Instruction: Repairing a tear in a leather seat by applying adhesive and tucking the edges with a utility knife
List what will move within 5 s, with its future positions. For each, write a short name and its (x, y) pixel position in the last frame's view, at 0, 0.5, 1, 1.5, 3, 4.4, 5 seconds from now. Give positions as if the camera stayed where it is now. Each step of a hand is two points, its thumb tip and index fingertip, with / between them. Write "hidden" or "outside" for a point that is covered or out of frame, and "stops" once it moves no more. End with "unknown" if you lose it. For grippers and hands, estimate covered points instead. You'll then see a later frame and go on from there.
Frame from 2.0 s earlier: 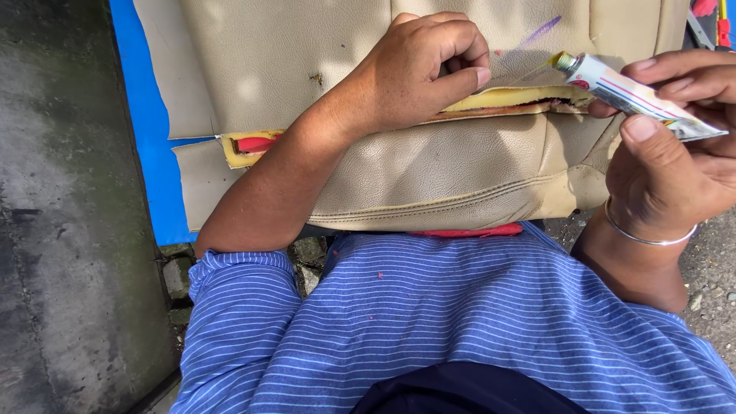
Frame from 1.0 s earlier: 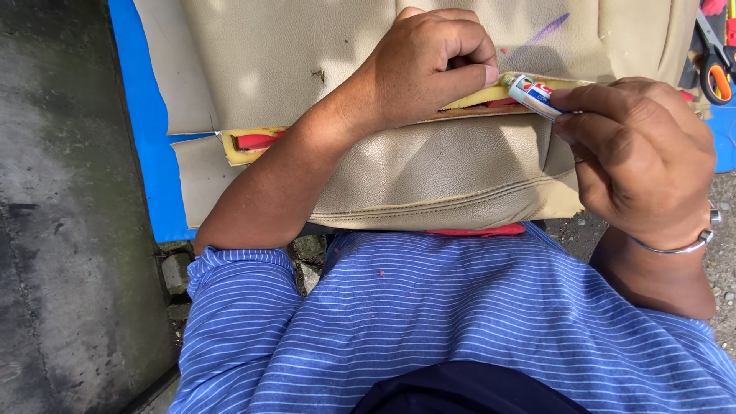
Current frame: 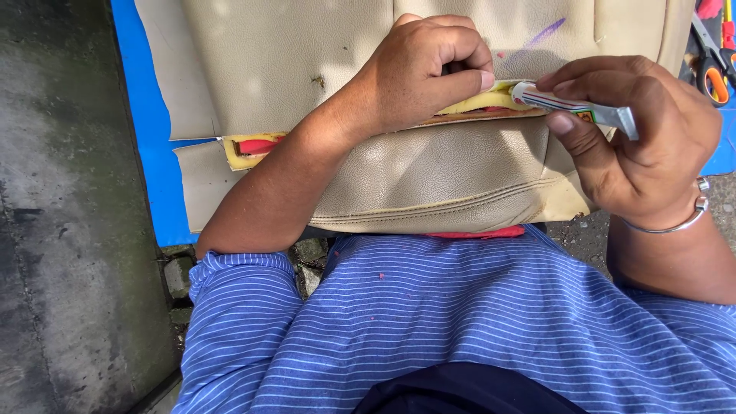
white adhesive tube: (572, 106) (572, 125) (642, 86) (601, 117) (586, 112) (543, 91) (575, 104)
left hand: (491, 75)/(474, 81) (491, 74)/(474, 81) (490, 74)/(471, 84) (488, 77)/(472, 82) (489, 79)/(474, 83) (490, 76)/(480, 79) (489, 81)/(489, 80)
right hand: (553, 110)/(571, 87) (563, 131)/(570, 109) (651, 88)/(660, 64) (602, 134)/(619, 124) (597, 118)/(596, 87) (557, 114)/(540, 105) (562, 127)/(555, 105)

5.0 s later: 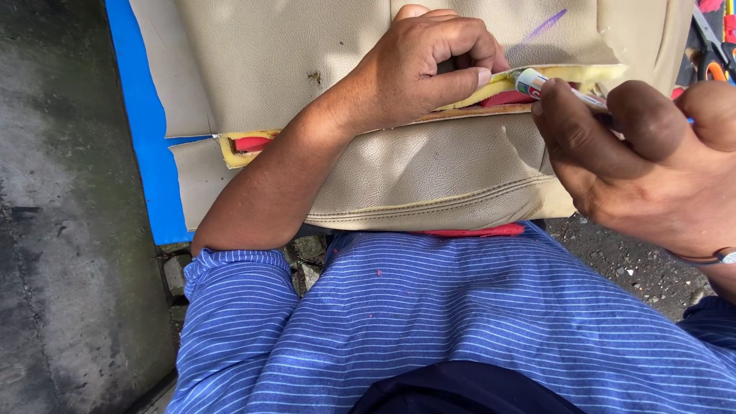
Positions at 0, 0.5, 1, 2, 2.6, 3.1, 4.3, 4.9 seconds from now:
white adhesive tube: (578, 97) (556, 106) (550, 120) (545, 146) (629, 124) (602, 126) (563, 119) (657, 97)
left hand: (491, 74)/(490, 73) (486, 73)/(477, 77) (488, 71)/(491, 72) (493, 72)/(496, 75) (488, 74)/(495, 78) (489, 72)/(496, 77) (498, 84)/(494, 86) (494, 80)/(487, 89)
right hand: (565, 121)/(558, 98) (558, 113)/(567, 72) (550, 127)/(554, 110) (540, 157)/(535, 140) (627, 122)/(642, 112) (597, 133)/(609, 110) (560, 124)/(566, 106) (668, 107)/(675, 83)

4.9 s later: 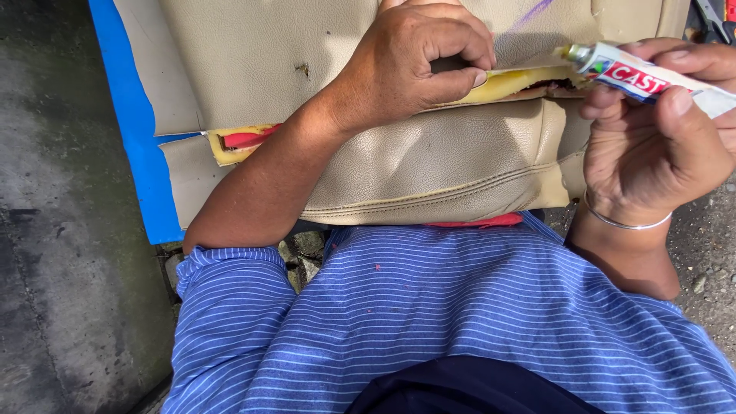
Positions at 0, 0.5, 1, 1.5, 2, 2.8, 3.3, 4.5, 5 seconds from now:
white adhesive tube: (655, 82) (671, 56) (582, 34) (558, 30) (569, 16) (526, 24) (569, 62) (357, 143) (339, 137)
left hand: (485, 67)/(477, 77) (492, 133)/(499, 49) (514, 78)/(489, 73) (503, 75)/(489, 68) (468, 71)/(466, 66) (448, 115)/(446, 63) (368, 125)/(353, 51) (334, 70)/(332, 85) (333, 69)/(326, 87)
right hand: (667, 92)/(675, 66) (693, 81)/(693, 58) (546, 75)/(540, 48) (526, 73)/(521, 63) (532, 61)/(536, 58) (503, 65)/(507, 65) (566, 82)/(587, 52) (392, 154)/(347, 137) (364, 161)/(331, 133)

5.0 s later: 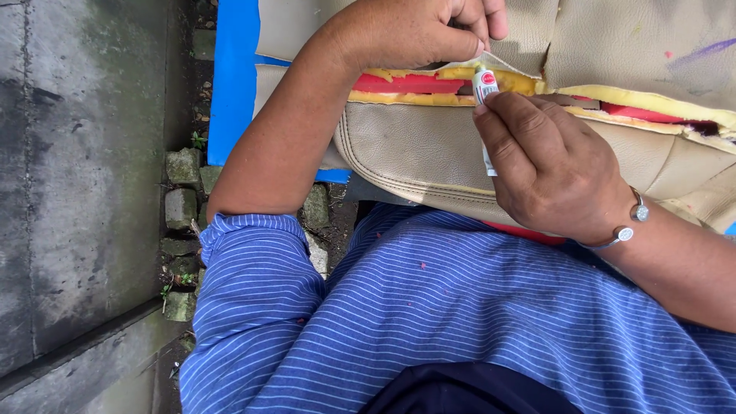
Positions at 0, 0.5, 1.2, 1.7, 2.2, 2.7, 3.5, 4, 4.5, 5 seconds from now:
white adhesive tube: (486, 113) (477, 103) (471, 104) (454, 104) (508, 91) (536, 116) (676, 111) (668, 103) outside outside
left hand: (479, 47)/(463, 62) (478, 51)/(467, 68) (477, 51)/(459, 64) (476, 51)/(469, 63) (480, 47)/(471, 59) (481, 47)/(466, 61) (510, 150)/(540, 52) (468, 130)/(450, 38) (561, 122)/(619, 54) (598, 154)/(661, 81)
right hand: (504, 144)/(479, 106) (490, 141)/(468, 107) (480, 133)/(460, 108) (465, 135)/(444, 121) (521, 120)/(502, 89) (539, 129)/(537, 103) (704, 129)/(696, 90) (692, 116)/(680, 84) outside outside

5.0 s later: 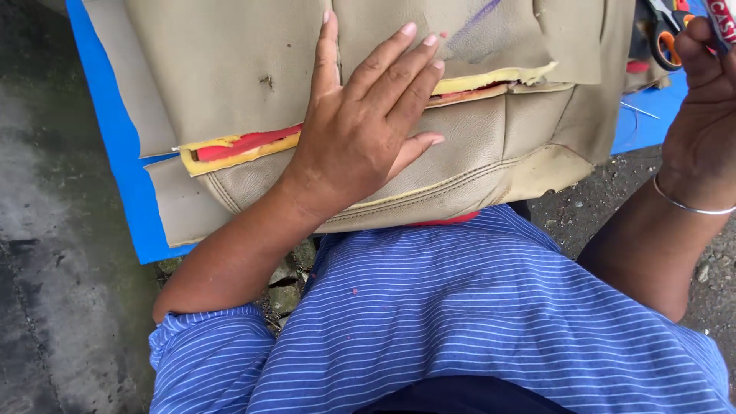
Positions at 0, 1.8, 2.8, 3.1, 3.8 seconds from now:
yellow utility knife: hidden (667, 50) (574, 49) (574, 46) (575, 52)
left hand: (443, 137)/(438, 65) (395, 183)/(400, 173) (443, 99)/(447, 46) stops
right hand: (735, 53)/(721, 41) outside/(626, 19) (579, 53)/(546, 11) (572, 72)/outside (564, 78)/(543, 24)

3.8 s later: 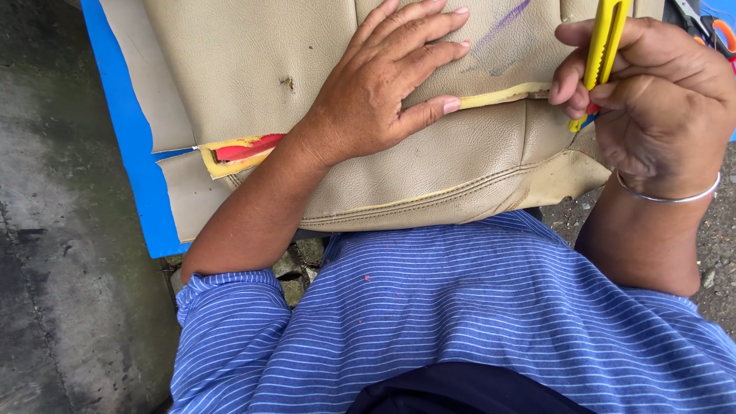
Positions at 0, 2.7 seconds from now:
yellow utility knife: (601, 58) (565, 84)
left hand: (460, 104)/(466, 49) (467, 87)/(524, 35)
right hand: (588, 84)/(569, 28) (555, 57)/(531, 40)

